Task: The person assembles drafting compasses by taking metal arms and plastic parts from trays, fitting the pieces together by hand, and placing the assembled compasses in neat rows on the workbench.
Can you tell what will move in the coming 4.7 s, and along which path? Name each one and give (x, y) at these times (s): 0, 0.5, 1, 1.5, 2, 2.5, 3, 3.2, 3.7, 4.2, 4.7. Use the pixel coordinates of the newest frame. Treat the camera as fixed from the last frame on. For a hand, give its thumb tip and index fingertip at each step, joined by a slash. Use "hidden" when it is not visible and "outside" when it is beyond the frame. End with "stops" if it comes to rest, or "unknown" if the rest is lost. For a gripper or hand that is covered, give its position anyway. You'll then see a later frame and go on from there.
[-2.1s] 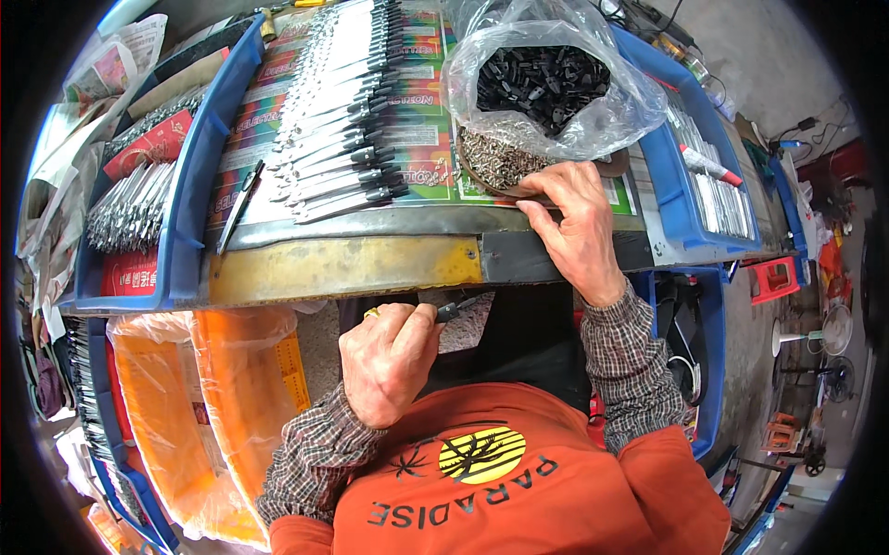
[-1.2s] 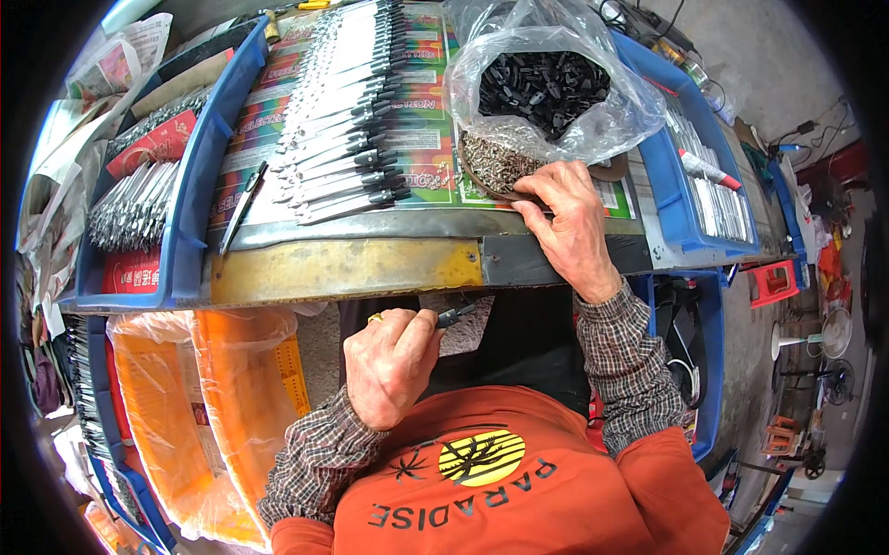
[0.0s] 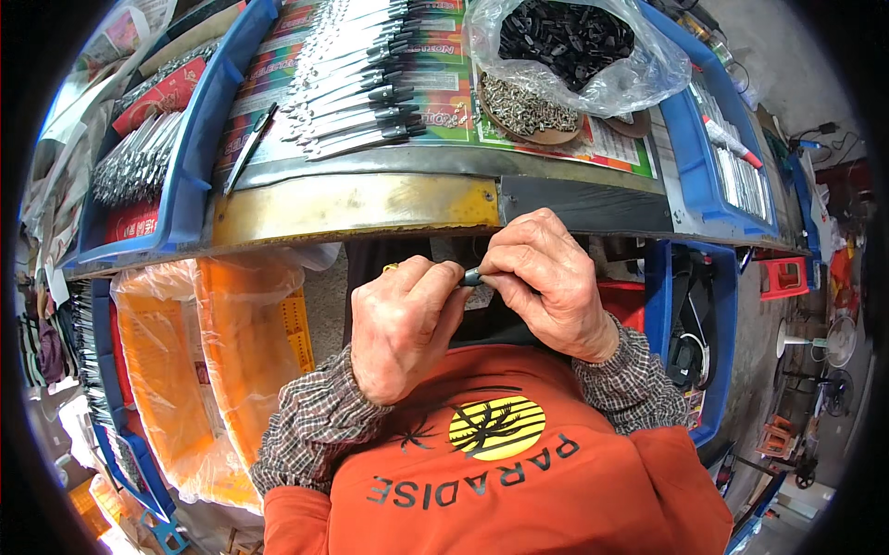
silver compass with black head: (468, 277) (464, 275) (459, 242) (366, 139) (374, 133) (410, 120) (396, 134) (396, 134) hidden hidden hidden
left hand: (457, 290)/(457, 274) (448, 292)/(452, 274) (435, 261)/(438, 239) (351, 152)/(359, 134) (353, 141)/(365, 127) (387, 137)/(405, 119) (591, 140)/(605, 131) (589, 119)/(606, 107) (589, 97)/(607, 85) (598, 103)/(606, 99) (600, 102)/(609, 101)
right hand: (493, 278)/(493, 263) (490, 295)/(482, 270) (491, 266)/(486, 241) (501, 246)/(501, 229) (520, 231)/(522, 209) (637, 134)/(641, 127) (613, 104)/(614, 107) (622, 109)/(622, 111) (632, 122)/(628, 121) (631, 132)/(632, 135) (635, 121)/(642, 126)

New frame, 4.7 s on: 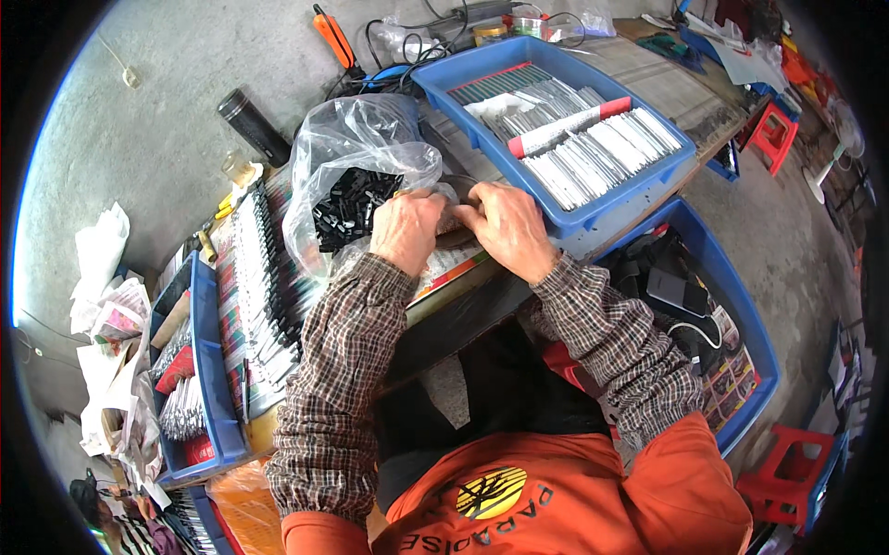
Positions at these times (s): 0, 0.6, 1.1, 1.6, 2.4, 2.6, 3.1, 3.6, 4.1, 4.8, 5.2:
handful of tiny metal nuts: hidden hidden hidden hidden hidden hidden hidden (412, 212) (301, 295) (321, 310) (323, 316)
left hand: (431, 214)/(440, 204) (421, 214)/(435, 186) (420, 216)/(418, 215) (442, 209)/(438, 208) (439, 217)/(440, 202) (437, 214)/(438, 195) (441, 208)/(443, 201) (427, 208)/(431, 211) (321, 293)/(327, 296) (315, 284)/(321, 283) (318, 289)/(318, 278)
right hand: (462, 206)/(475, 201) (453, 206)/(463, 200) (454, 211)/(465, 209) (455, 209)/(464, 208) (472, 211)/(472, 212) (473, 211)/(472, 210) (470, 217)/(470, 206) (467, 218)/(468, 209) (476, 215)/(475, 202) stops

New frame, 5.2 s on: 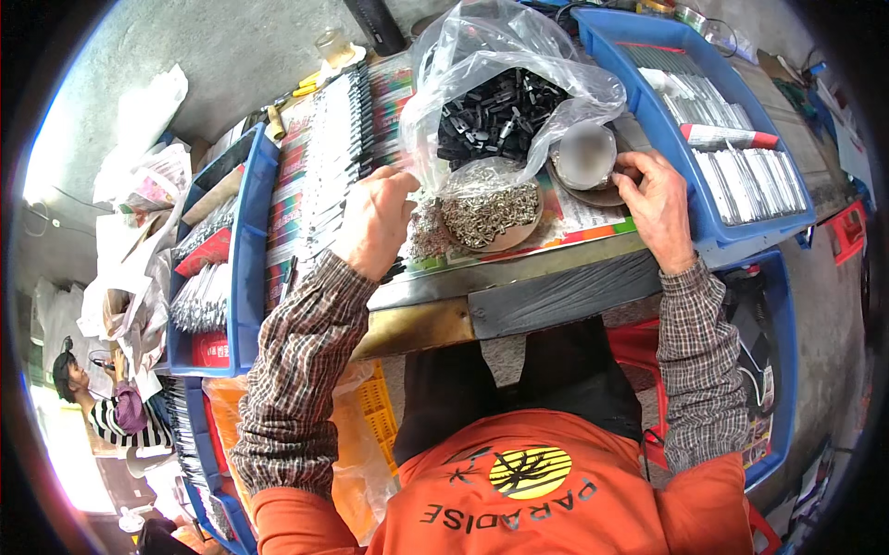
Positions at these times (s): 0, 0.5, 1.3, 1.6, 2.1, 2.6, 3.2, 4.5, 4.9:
left hand: (410, 199)/(415, 187) (405, 215)/(417, 205) (408, 221)/(423, 209) (407, 219)/(424, 206) (422, 221)/(427, 214) (411, 217)/(417, 212) (387, 222)/(409, 210) (376, 216)/(393, 199) (365, 216)/(379, 182)
right hand: (619, 176)/(621, 161) (602, 178)/(602, 148) (603, 147)/(605, 134) (613, 148)/(611, 132) (609, 209)/(620, 196) (618, 180)/(619, 181) (598, 189)/(610, 185) (591, 209)/(594, 197) (575, 209)/(578, 199)

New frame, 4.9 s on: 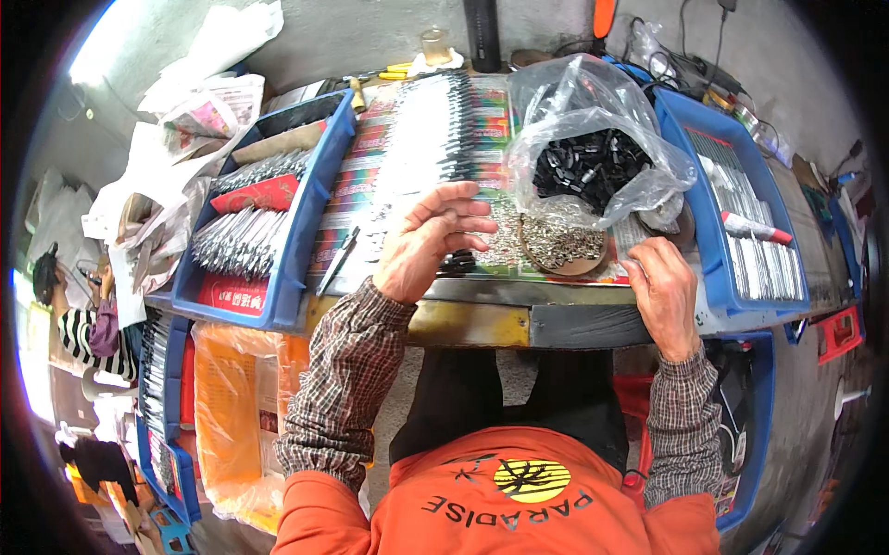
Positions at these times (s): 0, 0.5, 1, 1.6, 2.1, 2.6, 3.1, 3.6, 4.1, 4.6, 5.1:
left hand: (454, 215)/(475, 189) (463, 255)/(484, 227) (450, 256)/(463, 236) (456, 263)/(469, 248) (448, 271)/(462, 257) (479, 232)/(487, 233) (495, 225)/(500, 224) (485, 241)/(490, 240) (482, 242)/(487, 241) (482, 247)/(487, 245) (482, 260)/(487, 256)

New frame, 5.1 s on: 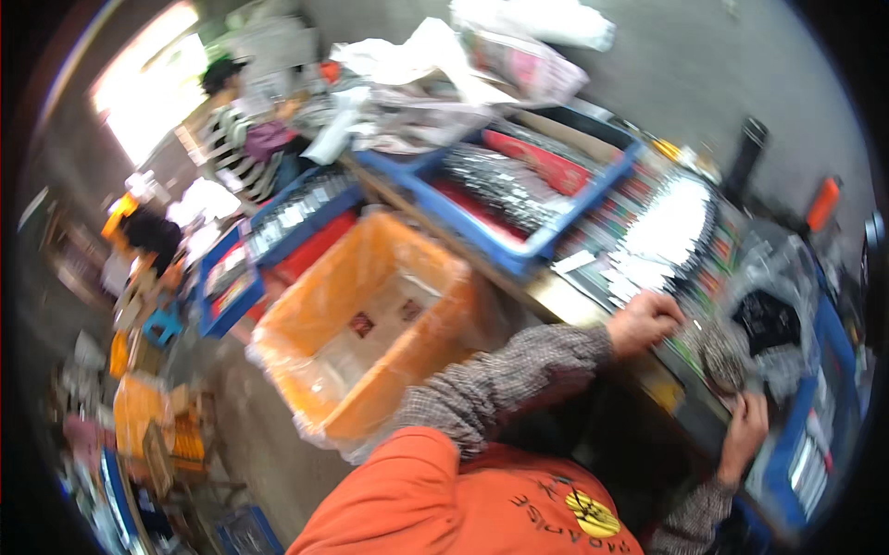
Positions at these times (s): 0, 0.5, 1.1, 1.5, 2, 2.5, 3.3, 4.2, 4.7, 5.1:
silver metal compass arm: hidden hidden hidden hidden hidden hidden hidden (564, 181) (617, 261) (629, 287)
left hand: (675, 328)/(677, 328) (632, 293)/(634, 295) (613, 298)/(621, 294) (606, 298)/(612, 292) (610, 294)/(620, 292) (536, 192)/(532, 190) (509, 177)/(509, 172) (557, 184)/(556, 183) (609, 262)/(608, 262) (622, 296)/(625, 293)
right hand: (742, 399)/(743, 396) (735, 398)/(738, 398) (749, 389)/(753, 390) (741, 379)/(745, 377) (748, 410)/(751, 408) (776, 420)/(778, 419) (821, 417)/(822, 418) (806, 446)/(814, 434) (808, 446)/(816, 437) (803, 462)/(808, 462)

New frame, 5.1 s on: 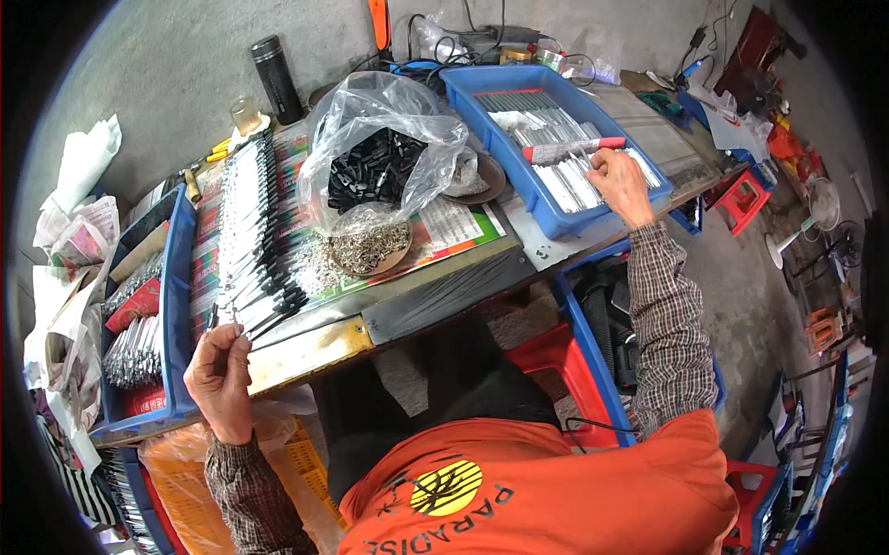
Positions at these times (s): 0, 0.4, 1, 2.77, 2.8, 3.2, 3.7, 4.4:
silver metal compass arm: (235, 326) (312, 338) (351, 364) (371, 374) (371, 372) (378, 411) (364, 354) (342, 354)
silver metal compass arm: (589, 165) (530, 191) (389, 350) (379, 370) (378, 369) (379, 412) (368, 350) (346, 357)
left hand: (239, 339)/(237, 333) (311, 348)/(313, 342) (358, 372)/(356, 359) (369, 372)/(375, 365) (369, 371)/(375, 364) (385, 401)/(389, 394) (369, 359)/(363, 350) (346, 362)/(337, 357)
right hand: (589, 174)/(594, 167) (527, 215)/(535, 211) (389, 369)/(391, 359) (377, 396)/(357, 347) (376, 396)/(356, 346) (379, 384)/(375, 380) (368, 345)/(366, 336) (403, 184)/(398, 180)

